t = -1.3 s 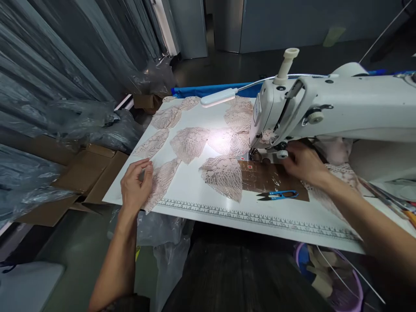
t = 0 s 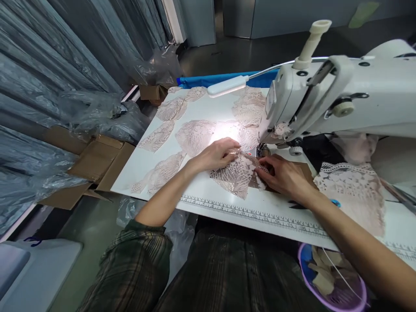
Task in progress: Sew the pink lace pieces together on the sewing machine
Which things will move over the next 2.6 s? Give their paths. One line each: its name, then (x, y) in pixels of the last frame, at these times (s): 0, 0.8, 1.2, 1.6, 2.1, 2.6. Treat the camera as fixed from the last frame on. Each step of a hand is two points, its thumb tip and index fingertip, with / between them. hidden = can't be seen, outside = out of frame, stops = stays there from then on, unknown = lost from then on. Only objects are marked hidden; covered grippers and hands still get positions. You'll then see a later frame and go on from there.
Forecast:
pink lace piece with scalloped trim: (237, 174) (233, 179) (235, 179) (232, 181) (233, 185) (236, 204)
pink lace piece: (164, 172) (164, 172) (170, 172) (181, 171) (196, 175) (174, 200)
left hand: (237, 156)/(241, 151) (208, 153)/(211, 149) (159, 168)/(156, 172) (177, 168)/(169, 165) (207, 170)/(203, 167) (175, 198)/(178, 186)
right hand: (256, 170)/(257, 166) (253, 178)/(261, 175) (254, 176)/(261, 176) (256, 175)/(259, 181) (253, 175)/(249, 178) (184, 200)/(179, 195)

